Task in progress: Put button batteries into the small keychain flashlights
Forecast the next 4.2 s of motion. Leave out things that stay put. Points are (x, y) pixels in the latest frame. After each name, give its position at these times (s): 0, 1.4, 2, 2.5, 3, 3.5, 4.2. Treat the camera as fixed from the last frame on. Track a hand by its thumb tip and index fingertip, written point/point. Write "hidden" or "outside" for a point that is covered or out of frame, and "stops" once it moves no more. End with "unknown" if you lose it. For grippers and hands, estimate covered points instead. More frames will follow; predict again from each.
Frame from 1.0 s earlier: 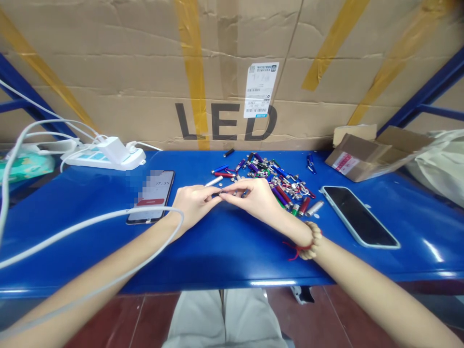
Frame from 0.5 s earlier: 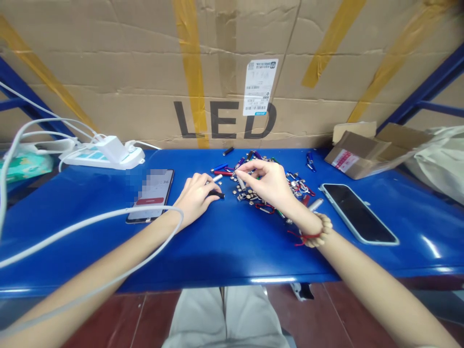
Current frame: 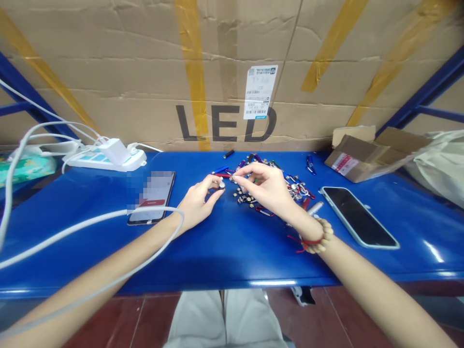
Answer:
black keychain flashlight: (219, 186) (225, 196) (209, 188) (207, 191) (202, 190) stops
left hand: (223, 191)/(224, 185) (222, 198)/(232, 196) (220, 185)/(224, 183) (214, 173)/(213, 176) (208, 170)/(210, 176) (207, 170)/(209, 175) (204, 169)/(209, 174)
right hand: (235, 177)/(235, 177) (231, 196)/(237, 210) (240, 170)/(241, 188) (257, 177)/(251, 176) (262, 180)/(257, 181) (282, 172)/(270, 169) (265, 177)/(265, 175)

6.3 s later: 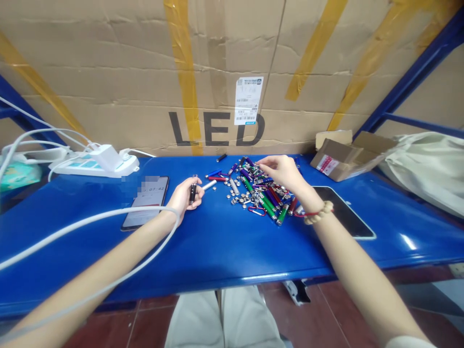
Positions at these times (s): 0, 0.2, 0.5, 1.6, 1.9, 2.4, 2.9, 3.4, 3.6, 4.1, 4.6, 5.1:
black keychain flashlight: (193, 192) (192, 193) (193, 192) (193, 192) (195, 194) (201, 194) (200, 190) (199, 191) (203, 195) (207, 197) (203, 189) (205, 197)
small metallic carabiner clip: hidden hidden hidden hidden hidden (219, 194) (218, 195) (217, 198) (219, 200) (224, 205) (217, 197) (218, 203)
left hand: (199, 178)/(201, 183) (199, 178)/(201, 183) (198, 177)/(201, 183) (197, 177)/(200, 183) (205, 175)/(200, 187) (217, 181)/(212, 193) (220, 188)/(206, 191) (219, 189)/(206, 191) (219, 193)/(207, 197) (219, 197)/(209, 198) (217, 186)/(210, 192) (224, 195)/(214, 196)
right hand: (261, 166)/(257, 165) (261, 169)/(257, 167) (259, 170)/(257, 169) (248, 185)/(249, 187) (243, 172)/(243, 175) (226, 190)/(221, 189) (226, 193)/(222, 192) (222, 202)/(215, 189) (221, 203)/(218, 199) (218, 207)/(225, 209) (220, 197)/(217, 198) (218, 204)/(211, 203)

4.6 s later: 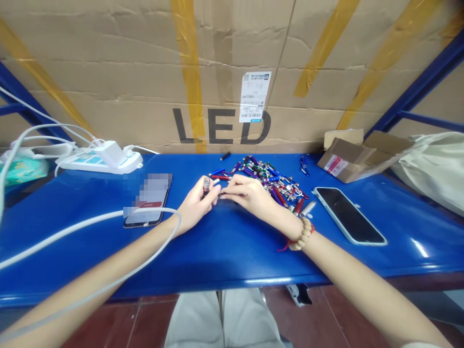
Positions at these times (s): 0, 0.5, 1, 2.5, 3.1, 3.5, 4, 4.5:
black keychain flashlight: (206, 188) (207, 196) (203, 195) (202, 192) (205, 194) (207, 194) (213, 201) (213, 200)
small metallic carabiner clip: (220, 196) (220, 203) (226, 199) (219, 197) (220, 192) (223, 191) (221, 186) (218, 187)
left hand: (220, 185)/(213, 191) (227, 194)/(217, 195) (225, 188)/(208, 188) (216, 187)/(206, 194) (219, 192)/(208, 197) (222, 191)/(210, 196) (223, 204)/(212, 207) (225, 209)/(211, 206)
right hand: (223, 197)/(219, 197) (221, 204)/(214, 203) (226, 193)/(219, 194) (220, 200)/(216, 191) (222, 197)/(218, 197) (225, 193)/(221, 192) (226, 190)/(218, 182) (223, 192)/(216, 185)

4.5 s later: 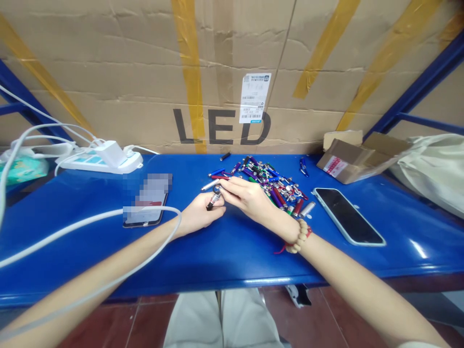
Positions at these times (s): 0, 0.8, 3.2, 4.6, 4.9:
black keychain flashlight: (213, 200) (207, 194) hidden (200, 178) (202, 185)
left hand: (225, 209)/(211, 206) (223, 201)/(208, 199) (213, 188)/(205, 181) (212, 170)/(212, 177) (214, 175)/(212, 183)
right hand: (223, 192)/(216, 186) (225, 194)/(216, 183) (311, 179)/(314, 173) (312, 162)/(310, 157) (304, 163)/(305, 159)

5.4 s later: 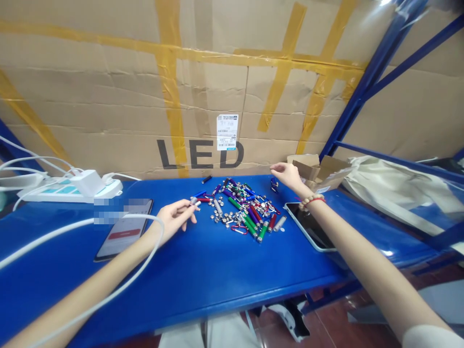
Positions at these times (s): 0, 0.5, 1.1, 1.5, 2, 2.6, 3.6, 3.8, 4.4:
black keychain flashlight: (190, 208) (199, 226) stops
small black carabiner clip: (273, 171) (201, 206) (197, 218) (199, 218) (200, 214) (200, 218) (200, 220) (201, 215) (201, 216)
left hand: (200, 207)/(199, 212) (203, 219)/(204, 210) (202, 215)/(207, 209) (198, 212)/(203, 201) (200, 212)/(204, 204) (202, 213)/(201, 219) (204, 215)/(201, 229) (207, 220)/(206, 220) (203, 215)/(204, 218)
right hand: (272, 172)/(269, 170) (204, 201)/(200, 198) (201, 220)/(197, 214) (204, 219)/(196, 211) (204, 217)/(198, 208) (203, 223)/(196, 214) (200, 224)/(203, 223) (202, 221)/(201, 219) (201, 219)/(197, 223)

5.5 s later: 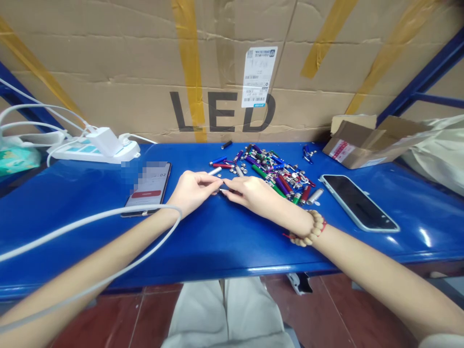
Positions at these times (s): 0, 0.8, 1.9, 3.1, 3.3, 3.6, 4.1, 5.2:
small black carabiner clip: (223, 188) (223, 179) (224, 171) (224, 181) (225, 183) (226, 183) (227, 172) (226, 178)
left hand: (224, 182)/(223, 184) (231, 184)/(226, 177) (223, 172)/(223, 165) (228, 179)/(224, 178) (229, 180)/(226, 180) (229, 179)/(226, 177) (233, 177)/(228, 170) (230, 178)/(229, 169)
right hand: (224, 193)/(225, 192) (225, 185)/(226, 186) (227, 175)/(218, 175) (225, 190)/(226, 189) (225, 190)/(232, 195) (226, 187)/(231, 194) (230, 175)/(231, 183) (227, 181)/(221, 179)

